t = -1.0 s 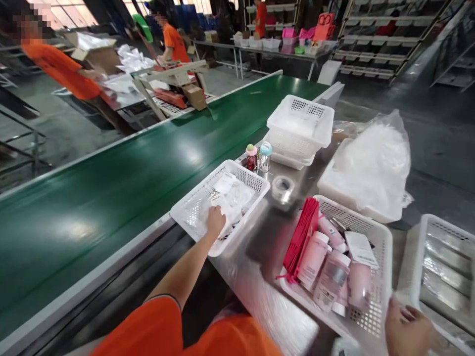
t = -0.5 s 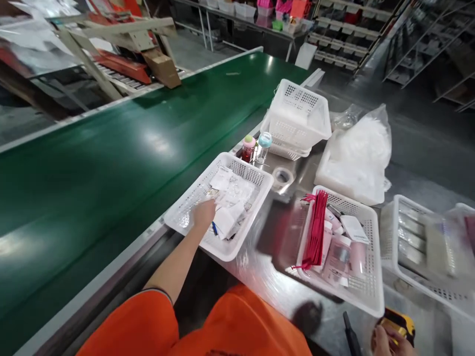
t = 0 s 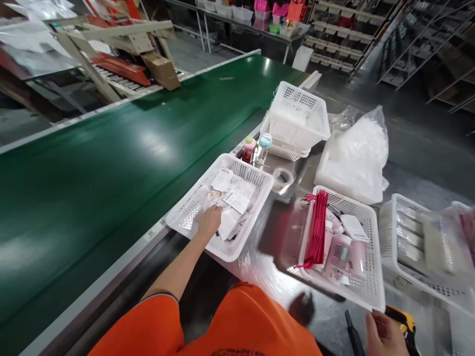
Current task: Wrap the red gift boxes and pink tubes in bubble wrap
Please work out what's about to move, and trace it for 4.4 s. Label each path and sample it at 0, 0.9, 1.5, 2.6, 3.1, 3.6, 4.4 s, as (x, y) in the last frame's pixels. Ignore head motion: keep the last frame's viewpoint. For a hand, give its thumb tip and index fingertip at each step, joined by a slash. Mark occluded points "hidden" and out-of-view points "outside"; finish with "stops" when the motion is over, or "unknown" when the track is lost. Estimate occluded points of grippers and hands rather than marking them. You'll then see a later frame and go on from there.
large pink bottle with white cap: (338, 259) (338, 259) (338, 259) (338, 257) (373, 287) (358, 294) (370, 337)
stack of red drawstring pouches: (316, 230) (316, 230) (316, 230) (313, 232) (311, 218) stops
white paper slip: (229, 220) (229, 221) (229, 221) (226, 204) stops

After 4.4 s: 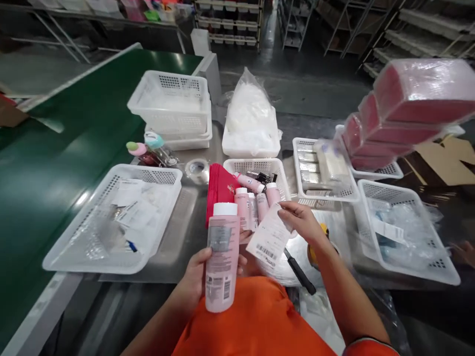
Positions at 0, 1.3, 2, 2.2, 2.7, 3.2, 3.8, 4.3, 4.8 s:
large pink bottle with white cap: (222, 257) (202, 264) (199, 272) (197, 276) (198, 273) (194, 273) (198, 283) (205, 274) (191, 274)
long white barcode receipt: hidden (242, 239) (244, 243) (244, 245) (245, 238) (240, 243) (241, 256) (241, 255) (272, 256)
left hand: (211, 251)/(238, 249) (188, 261)/(234, 240) (179, 274)/(236, 241) (173, 279)/(235, 244) (180, 288)/(221, 269) (184, 287)/(212, 267) (178, 299)/(216, 281) (191, 290)/(219, 274) (172, 279)/(221, 256)

